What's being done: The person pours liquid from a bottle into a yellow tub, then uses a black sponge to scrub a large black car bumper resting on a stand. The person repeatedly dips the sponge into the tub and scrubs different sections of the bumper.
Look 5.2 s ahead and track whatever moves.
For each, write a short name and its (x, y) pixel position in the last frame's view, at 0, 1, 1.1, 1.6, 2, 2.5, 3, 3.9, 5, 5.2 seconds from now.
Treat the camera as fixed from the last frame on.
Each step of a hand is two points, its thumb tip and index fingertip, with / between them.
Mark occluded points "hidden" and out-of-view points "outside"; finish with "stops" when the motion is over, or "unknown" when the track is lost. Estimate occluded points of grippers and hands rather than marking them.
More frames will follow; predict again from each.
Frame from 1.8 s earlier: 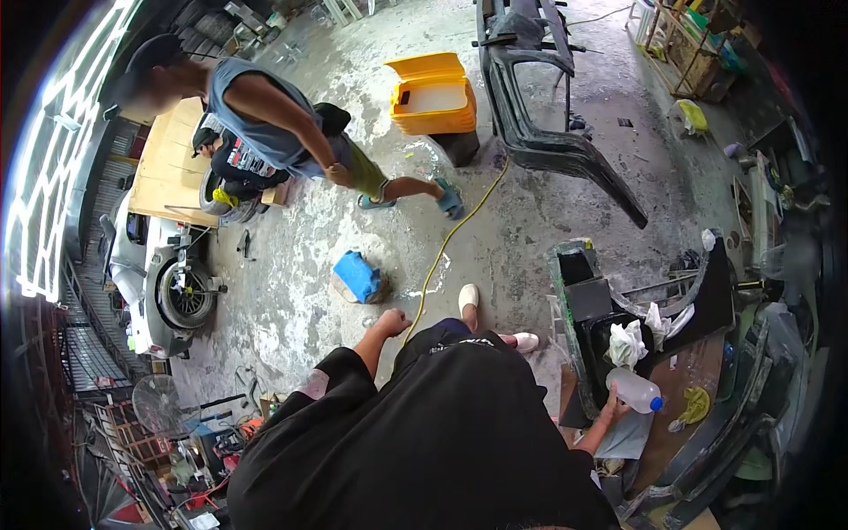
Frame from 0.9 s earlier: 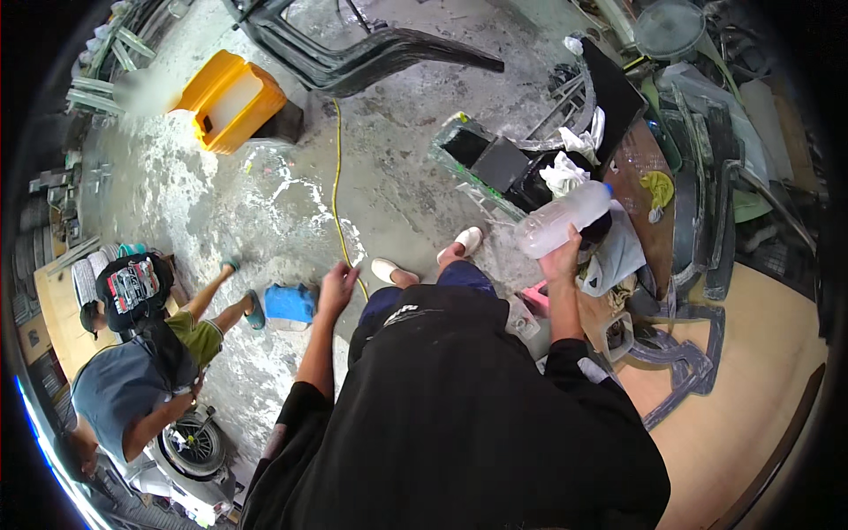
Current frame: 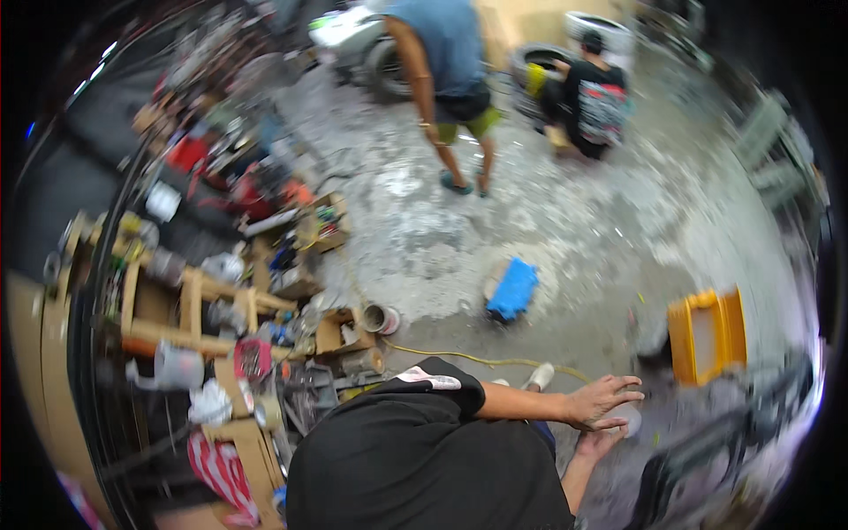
translucent plastic bottle: (624, 421) (527, 247) (521, 245) (471, 207) (419, 233) (359, 252) (394, 250) (437, 116) (395, 100) (396, 97)
blue bottle cap: hidden (589, 213) (582, 214) (505, 163) (412, 207) (362, 226) (433, 217) (464, 87) (397, 69) (398, 64)
left hand: (616, 425)/(636, 398) (489, 247)/(519, 254) (482, 245)/(512, 252) (452, 224)/(485, 223) (424, 240)/(455, 231) (351, 270)/(375, 252) (365, 260)/(386, 258) (410, 127)/(425, 130) (387, 120)/(400, 115) (385, 118)/(399, 114)
right hand: (626, 419)/(616, 401) (586, 219)/(575, 186) (591, 209)/(575, 175) (453, 146)/(442, 151) (370, 199)/(355, 202) (326, 219)/(330, 205) (400, 209)/(427, 217) (457, 82)/(468, 90) (389, 69)/(402, 69) (393, 63)/(402, 67)

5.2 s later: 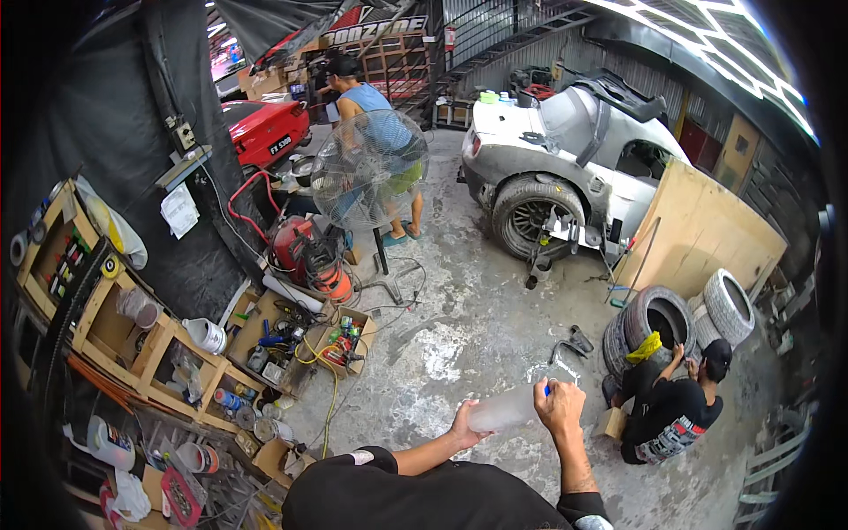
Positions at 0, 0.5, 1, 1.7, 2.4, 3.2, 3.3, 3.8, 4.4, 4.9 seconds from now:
translucent plastic bottle: (504, 409) (504, 406) (519, 416) (520, 425) (511, 434) (515, 423) (516, 428) (532, 429) (518, 423) (545, 413)
blue bottle cap: (546, 391) (540, 388) (555, 396) (560, 414) (554, 429) (593, 423) (586, 431) (579, 422) (566, 412) (590, 390)
left hand: (473, 400)/(492, 404) (478, 396)/(498, 399) (498, 405)/(519, 412) (496, 410)/(517, 418) (492, 418)/(509, 429) (495, 399)/(515, 409) (501, 403)/(522, 413) (499, 412)/(520, 424) (494, 411)/(508, 421) (511, 410)/(528, 415)
right hand: (541, 383)/(547, 397) (536, 377)/(550, 391) (540, 394)/(563, 403) (545, 413)/(569, 420) (550, 442)/(551, 422) (584, 435)/(595, 417) (577, 440)/(587, 421) (564, 437)/(572, 414) (565, 422)/(566, 408) (595, 399)/(587, 388)

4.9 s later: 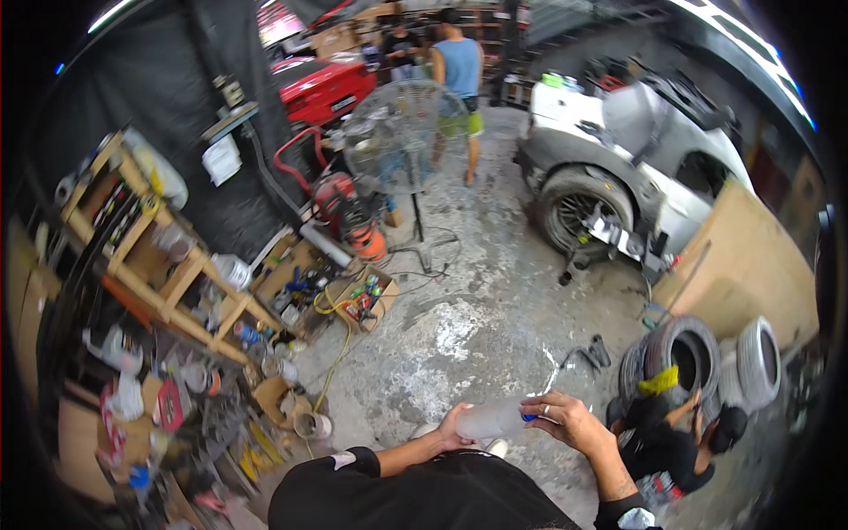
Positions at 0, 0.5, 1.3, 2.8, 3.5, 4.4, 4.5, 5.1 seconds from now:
translucent plastic bottle: (490, 420) (398, 448) outside outside outside outside outside hidden
blue bottle cap: (529, 415) (397, 440) outside (184, 520) hidden outside outside hidden
left hand: (470, 405)/(487, 415) (372, 455)/(390, 452) outside outside outside outside outside outside
right hand: (530, 427)/(525, 411) (398, 454)/(381, 452) outside outside/(180, 525) outside outside/(229, 529) outside outside

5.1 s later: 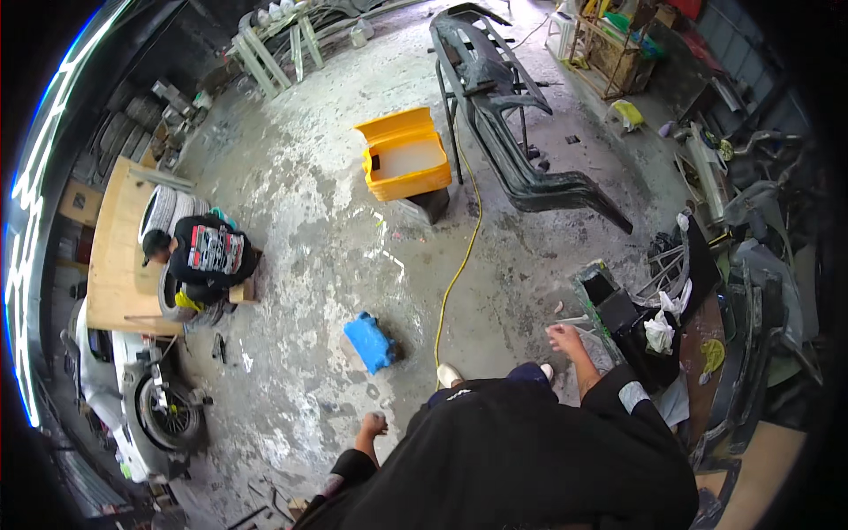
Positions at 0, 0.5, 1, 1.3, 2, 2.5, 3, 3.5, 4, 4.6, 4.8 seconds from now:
left hand: (385, 415)/(389, 421) (390, 344)/(392, 348) (375, 212)/(379, 216) (391, 179)/(395, 184) (409, 207)/(407, 212) (406, 162)/(407, 165) (434, 235)/(432, 243) (404, 176)/(408, 183) (419, 173)/(422, 182) (412, 165)/(417, 173) (407, 161)/(410, 173)
right hand: (546, 330)/(549, 331) (484, 267)/(488, 267) (494, 178)/(496, 180) (496, 186)/(499, 188) (417, 174)/(422, 180) (426, 160)/(429, 165) (470, 219)/(473, 224) (487, 228)/(490, 235) (480, 250)/(481, 260) (470, 255)/(470, 265) (467, 254)/(467, 264)

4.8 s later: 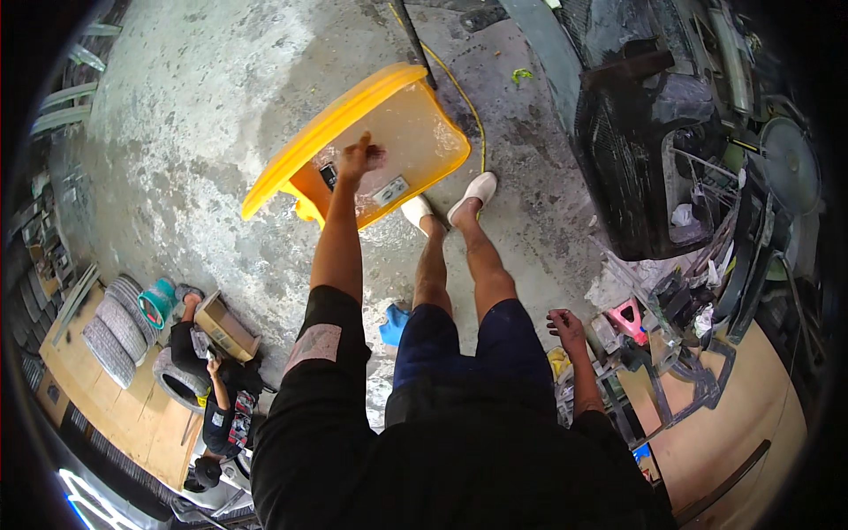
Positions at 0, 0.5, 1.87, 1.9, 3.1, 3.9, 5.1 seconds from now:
long black sanding sponge: (628, 69) (628, 69) (628, 69) (628, 69) (628, 69) (624, 64) (725, 186)
left hand: (367, 131)/(382, 146) (463, 225)/(462, 217) (402, 200)/(405, 200) (394, 190)/(397, 191) (400, 232)/(389, 223) (632, 83)/(647, 53) (747, 162)/(743, 171)
right hand: (552, 313)/(550, 314) (532, 283)/(527, 284) (551, 314)/(548, 316) (553, 315)/(549, 317) (619, 311)/(614, 311) (675, 287)/(668, 279) (761, 187)/(754, 159)

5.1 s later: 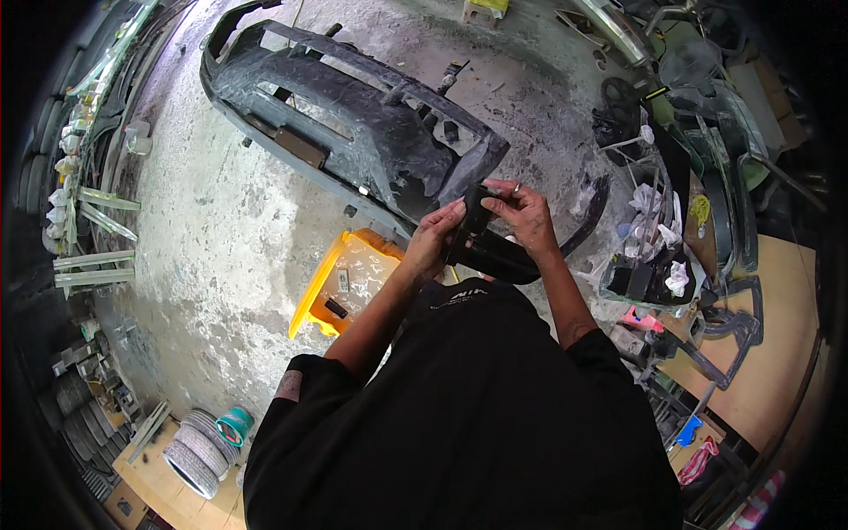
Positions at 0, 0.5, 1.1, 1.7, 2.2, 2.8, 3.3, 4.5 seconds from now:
long black sanding sponge: (469, 223) (494, 243) (411, 216) (474, 208) (448, 275) (412, 197) (409, 188) hidden
left hand: (457, 206)/(474, 205) (484, 228)/(500, 235) (410, 214)/(417, 201) (478, 216)/(479, 204) (462, 282)/(453, 271) (427, 202)/(425, 187) (425, 192)/(400, 167) (525, 364)/(517, 356)
right hand: (486, 203)/(485, 186) (514, 225)/(513, 212) (493, 257)/(504, 233) (557, 268)/(558, 253) (560, 255)/(555, 243) (543, 301)/(545, 288) (561, 325)/(561, 314) (622, 313)/(624, 315)

